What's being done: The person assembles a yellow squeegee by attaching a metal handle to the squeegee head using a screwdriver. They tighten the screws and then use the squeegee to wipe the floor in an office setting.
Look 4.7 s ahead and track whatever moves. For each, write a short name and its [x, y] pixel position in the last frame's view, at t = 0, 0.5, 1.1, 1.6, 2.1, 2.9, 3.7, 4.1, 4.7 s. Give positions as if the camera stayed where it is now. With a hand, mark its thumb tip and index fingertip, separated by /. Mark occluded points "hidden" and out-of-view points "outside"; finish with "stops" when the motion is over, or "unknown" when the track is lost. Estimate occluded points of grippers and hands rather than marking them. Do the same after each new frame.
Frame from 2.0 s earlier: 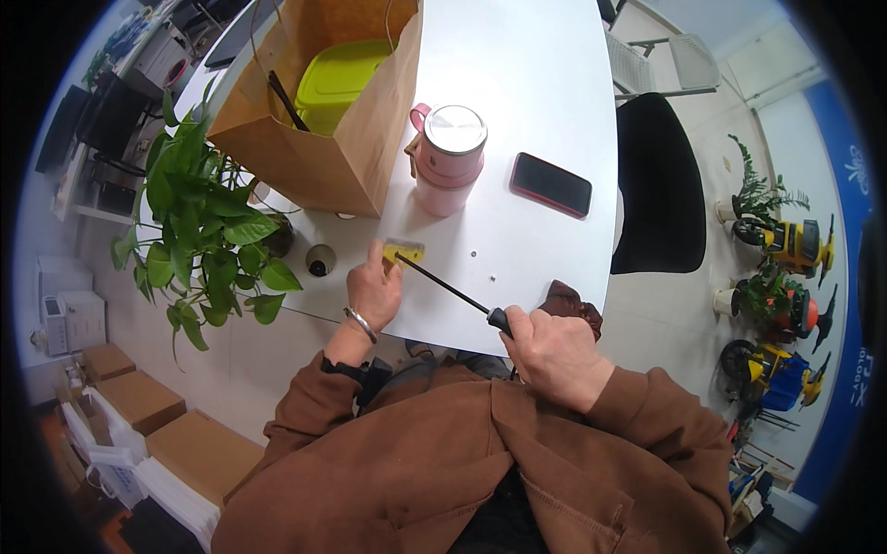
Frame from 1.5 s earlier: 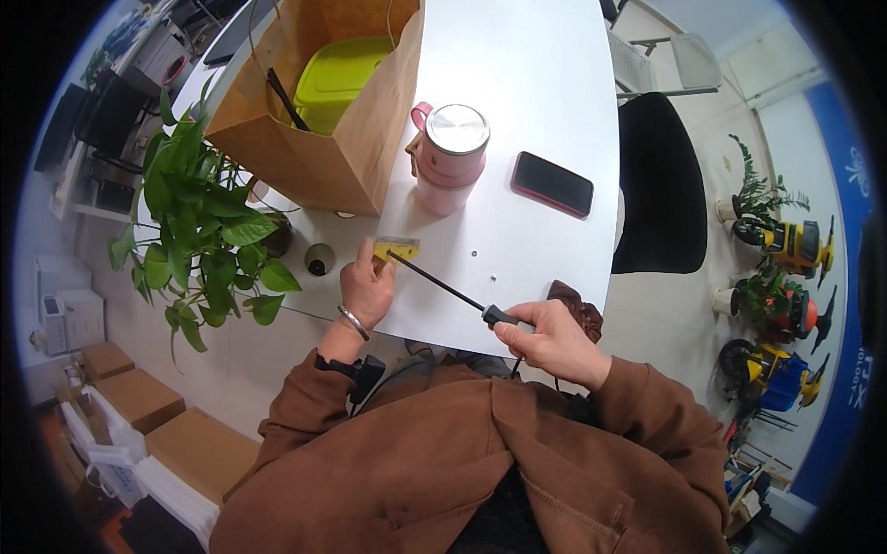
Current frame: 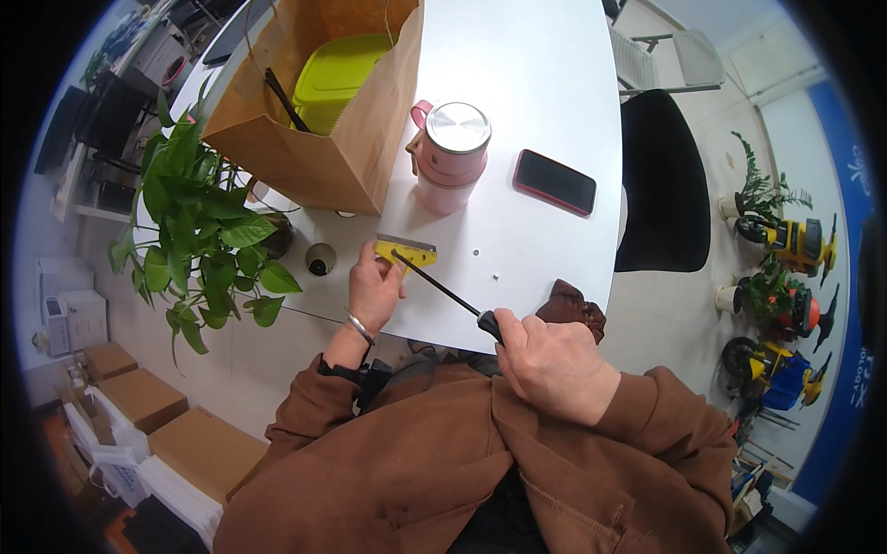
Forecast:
black-handled screwdriver: [464, 305] [466, 312] [493, 306] [502, 312] [503, 310] [489, 317] [492, 326] [492, 319] [481, 321]
left hand: [401, 263]/[391, 248] [396, 271]/[385, 257] [377, 275]/[376, 258] [373, 287]/[373, 281] [386, 289]/[386, 268] [406, 289]/[397, 260] [414, 291]/[412, 262] [411, 290]/[407, 259] [402, 283]/[400, 259]
right hand: [517, 347]/[515, 325] [499, 350]/[502, 336] [530, 337]/[529, 315] [536, 342]/[536, 321] [539, 343]/[539, 322] [528, 357]/[530, 333] [535, 367]/[533, 341] [529, 361]/[531, 333] [518, 368]/[513, 342]

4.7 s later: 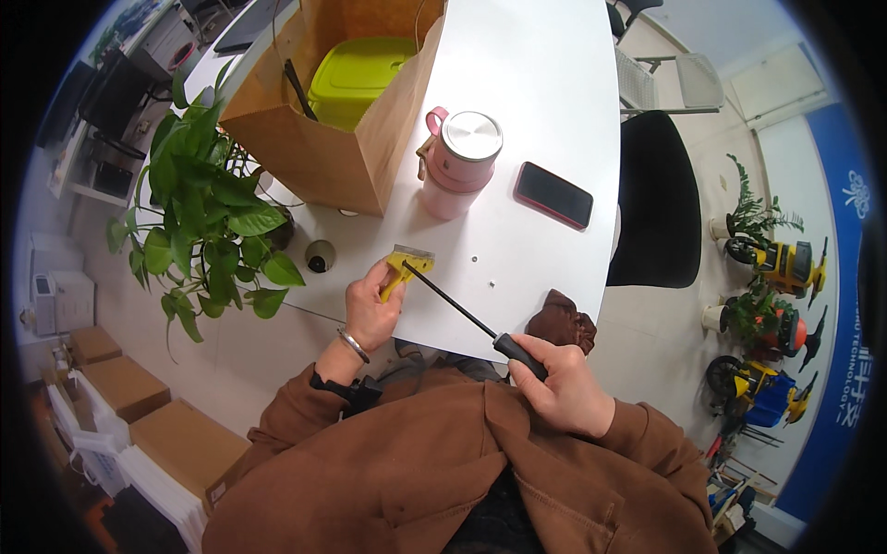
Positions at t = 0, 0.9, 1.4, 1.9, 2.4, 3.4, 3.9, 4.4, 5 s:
yellow squeegee with metal handle: [402, 271] [398, 267] [398, 269] [400, 267] [414, 273] [408, 264] [413, 269] [412, 279] [424, 285]
black-handled screwdriver: [480, 324] [475, 318] [476, 322] [480, 313] [493, 332] [496, 326] [504, 318] [567, 273] [561, 259]
left hand: [401, 284]/[400, 260] [393, 281]/[391, 258] [396, 285]/[392, 260] [397, 280]/[396, 256] [412, 288]/[407, 257] [403, 281]/[405, 253] [406, 279]/[406, 252] [403, 288]/[403, 257] [414, 294]/[421, 281]
right hand: [514, 370]/[509, 346] [510, 351]/[503, 344] [507, 360]/[517, 347] [520, 350]/[519, 346] [529, 375]/[528, 377] [525, 371]/[535, 357] [532, 360]/[540, 338] [593, 303]/[597, 291] [578, 291]/[586, 271]

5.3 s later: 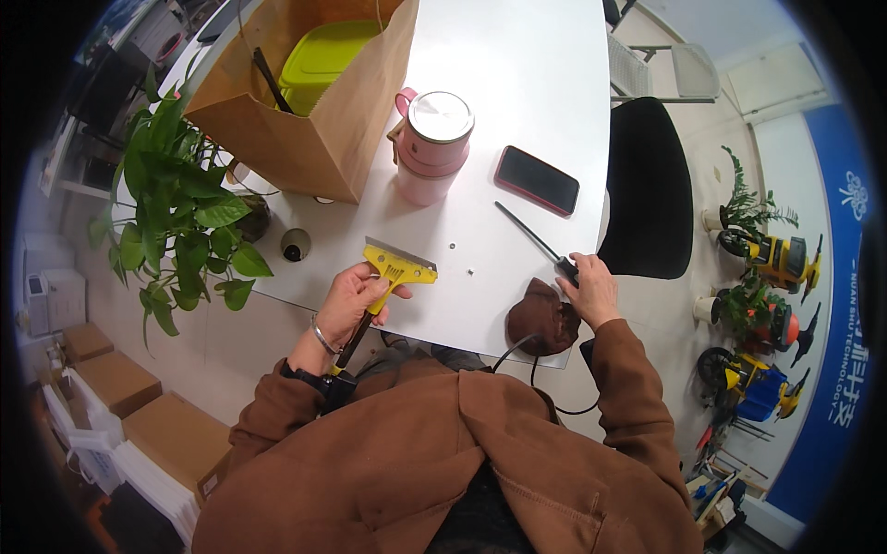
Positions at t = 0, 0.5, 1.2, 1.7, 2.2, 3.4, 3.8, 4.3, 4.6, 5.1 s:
yellow squeegee with metal handle: [396, 271] [399, 276] [365, 282] [290, 378] [356, 389] [413, 379] [415, 380] [381, 388] [378, 387] [412, 375]
left hand: [387, 277]/[397, 272] [393, 278]/[400, 284] [367, 286]/[367, 308] [290, 377]/[305, 392] [377, 383]/[385, 385] [433, 377]/[440, 377] [436, 376]/[442, 377] [411, 378]/[418, 386] [409, 380]/[413, 389] [437, 371]/[446, 376]
right hand: [562, 281]/[573, 256] [522, 273]/[529, 259] [454, 327]/[466, 322] [368, 428]/[375, 413] [395, 407]/[400, 408] [428, 393]/[429, 385] [428, 393]/[429, 388] [414, 395]/[415, 394] [413, 395]/[415, 396] [429, 387]/[428, 387]

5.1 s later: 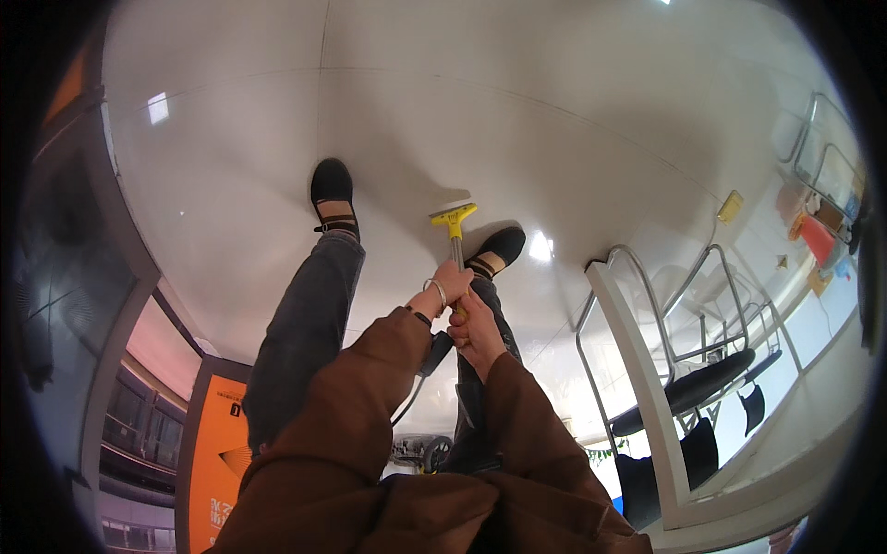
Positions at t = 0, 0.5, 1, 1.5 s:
right hand: [461, 295]/[453, 283] [450, 288]/[442, 280] [446, 284]/[435, 283] [458, 297]/[446, 300]

